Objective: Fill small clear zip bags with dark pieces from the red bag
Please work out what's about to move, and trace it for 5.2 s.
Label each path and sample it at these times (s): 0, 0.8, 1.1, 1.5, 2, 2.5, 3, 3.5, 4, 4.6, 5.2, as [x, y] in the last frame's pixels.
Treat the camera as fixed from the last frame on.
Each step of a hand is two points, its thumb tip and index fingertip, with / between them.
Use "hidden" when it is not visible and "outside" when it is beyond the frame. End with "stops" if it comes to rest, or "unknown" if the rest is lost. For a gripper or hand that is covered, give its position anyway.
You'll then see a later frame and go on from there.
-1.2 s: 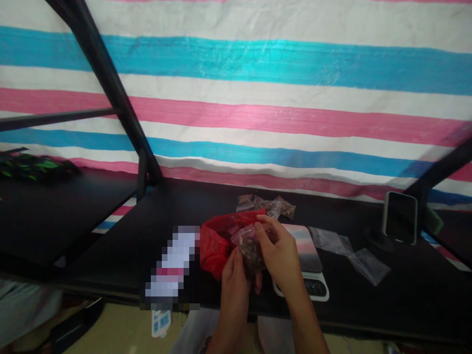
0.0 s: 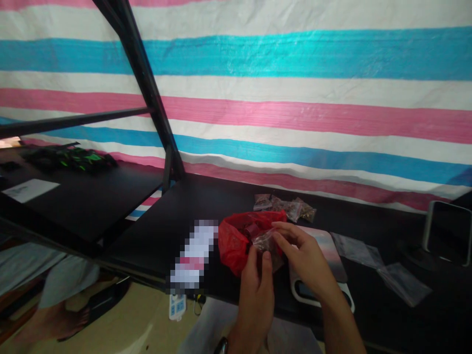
small clear zip bag of dark pieces: [266, 246] [316, 248] [316, 248] [316, 248] [316, 248] [281, 250] [265, 252] [262, 252] [271, 248] [292, 246] [311, 249]
left hand: [272, 248]/[269, 244] [277, 254]/[280, 249] [276, 259]/[283, 258] [264, 260]/[270, 259] [263, 267]/[271, 266] [275, 251]/[270, 243] [264, 251]/[273, 260] [263, 250]/[274, 256] unknown
right hand: [272, 232]/[268, 227] [347, 233]/[338, 232] [348, 233]/[337, 233] [338, 228]/[327, 230] [330, 229]/[324, 229] [285, 228]/[282, 224] [264, 234]/[256, 229] [264, 235]/[254, 234] [276, 233]/[273, 225] [310, 239]/[303, 233] [328, 238]/[320, 235]

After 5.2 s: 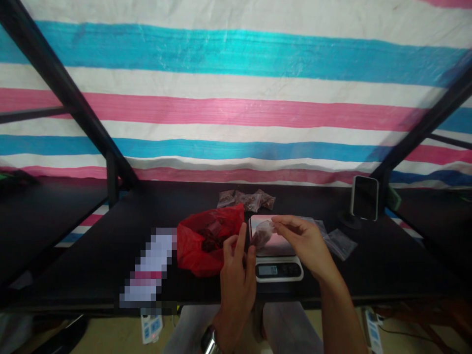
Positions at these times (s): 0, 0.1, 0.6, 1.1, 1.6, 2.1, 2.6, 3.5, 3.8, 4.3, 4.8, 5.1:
small clear zip bag of dark pieces: [262, 235] [268, 237] [270, 235] [270, 235] [270, 236] [231, 257] [203, 273] [203, 259] [201, 259] [179, 260] [182, 260] [183, 258]
small clear plastic scoop cup: [214, 228] [214, 228] [214, 228] [214, 228] [214, 228] [214, 228] [211, 230] [204, 236] [200, 238] [216, 233] [217, 240] [216, 242]
left hand: [248, 245]/[243, 226] [244, 244]/[236, 225] [232, 246]/[229, 231] [235, 248]/[233, 236] [247, 252]/[250, 241] [245, 254]/[241, 249] [191, 286]/[199, 256] [206, 256]/[196, 244] [206, 252]/[196, 241] [180, 261]/[171, 253] [180, 256]/[173, 250] [182, 254]/[175, 248]
right hand: [273, 223]/[269, 221] [280, 220]/[276, 219] [296, 217]/[291, 214] [294, 218]/[287, 218] [283, 218]/[282, 214] [240, 226]/[236, 221] [207, 227]/[207, 226] [206, 242]/[207, 225] [205, 244]/[202, 221] [212, 236]/[210, 229] [213, 238]/[213, 240] [212, 241]/[212, 242]

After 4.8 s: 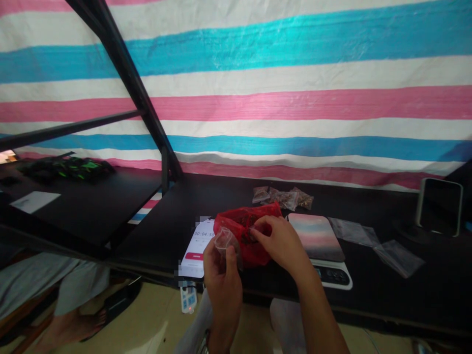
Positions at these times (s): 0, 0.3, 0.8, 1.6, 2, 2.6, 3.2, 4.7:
small clear zip bag of dark pieces: [226, 246] [227, 245] [221, 245] [222, 250] [226, 250] [226, 250] [226, 249] [244, 250]
small clear plastic scoop cup: [256, 232] [255, 234] [257, 233] [260, 230] [256, 234] hidden hidden [255, 223]
left hand: [229, 242]/[219, 235] [231, 240]/[222, 234] [223, 239]/[217, 233] [221, 246]/[220, 239] [225, 245]/[225, 238] [226, 243]/[227, 239] [225, 243]/[226, 238] [251, 245]/[235, 230]
right hand: [253, 230]/[253, 232] [251, 232]/[252, 233] [242, 237]/[240, 237] [258, 231]/[257, 229] [252, 232]/[251, 232] [247, 233]/[246, 232] [249, 230]/[248, 229] [260, 217]/[258, 214]

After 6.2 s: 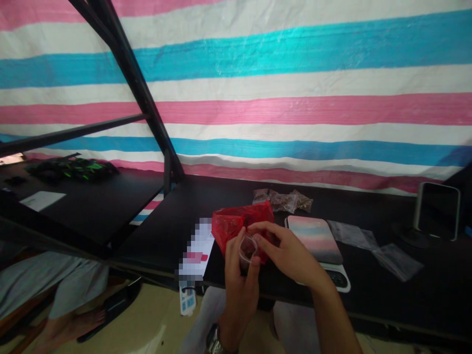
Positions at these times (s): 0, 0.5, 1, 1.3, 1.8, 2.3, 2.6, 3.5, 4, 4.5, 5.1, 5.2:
small clear zip bag of dark pieces: [249, 253] [307, 235] [309, 236] [309, 236] [309, 236] [308, 234] [304, 233] [251, 230] [253, 231] [254, 231] [259, 229] [259, 229]
small clear plastic scoop cup: [257, 224] [255, 229] [254, 234] stops
left hand: [253, 252]/[244, 230] [265, 250]/[265, 228] [268, 247]/[272, 236] [268, 252]/[272, 240] [265, 250]/[270, 240] [270, 254]/[279, 247] [272, 252]/[275, 239] [251, 232]/[249, 225] [253, 233]/[253, 226] [257, 233]/[255, 229] [254, 240]/[255, 229] [253, 240]/[255, 228]
right hand: [253, 235]/[245, 230] [314, 216]/[309, 224] [348, 218]/[339, 221] [350, 218]/[340, 222] [342, 218]/[332, 222] [321, 218]/[314, 222] [310, 215]/[303, 219] [250, 219]/[243, 220] [252, 222]/[247, 227] [255, 219]/[248, 224] [265, 216]/[264, 212] [266, 218]/[264, 216]

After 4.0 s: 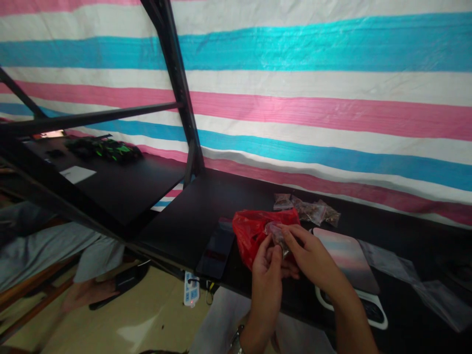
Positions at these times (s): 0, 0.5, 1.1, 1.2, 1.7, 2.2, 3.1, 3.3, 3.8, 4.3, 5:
small clear zip bag of dark pieces: [277, 238] [279, 238] [285, 236] [285, 237] [321, 252] [333, 266] [334, 250] stops
left hand: [283, 241]/[276, 232] [287, 242]/[278, 235] [281, 249]/[280, 235] [279, 248]/[280, 235] [319, 261]/[313, 249] [328, 255]/[316, 252] [297, 253]/[298, 255] [293, 253]/[295, 255] [302, 262]/[299, 262] [306, 263]/[304, 265] [302, 263]/[305, 265]
right hand: [281, 228]/[272, 232] [285, 227]/[274, 229] [300, 225]/[294, 220] [300, 227]/[294, 224] [344, 238]/[334, 247] [362, 248]/[353, 252] [378, 239]/[361, 240] [374, 237]/[356, 238] [370, 236]/[353, 237] stops

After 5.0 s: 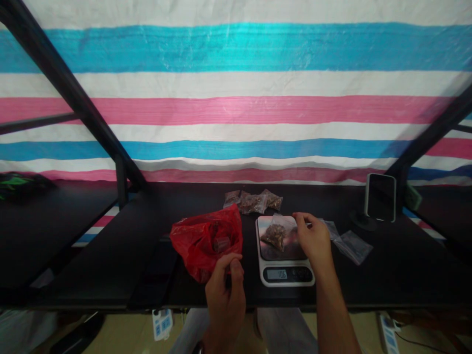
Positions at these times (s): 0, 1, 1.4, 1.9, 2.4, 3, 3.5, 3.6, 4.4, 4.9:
small clear zip bag of dark pieces: [274, 234] [273, 237] [242, 256] [227, 243] [228, 244] [225, 243] [233, 238] [236, 242] [279, 234] [279, 234]
left hand: [234, 259]/[241, 259] [231, 259]/[238, 259] [245, 259]/[238, 239] [222, 241]/[239, 246] [225, 239]/[240, 235] [222, 237]/[237, 232] [235, 243]/[238, 235] [239, 245]/[239, 234] [247, 249]/[245, 237] unknown
right hand: [297, 214]/[290, 215] [284, 216]/[282, 220] [246, 229]/[249, 240] [237, 223]/[235, 227] [222, 230]/[216, 231] [221, 230]/[215, 232] [237, 223]/[234, 221] [240, 225]/[237, 224] [304, 215]/[300, 213] [308, 212]/[300, 212]

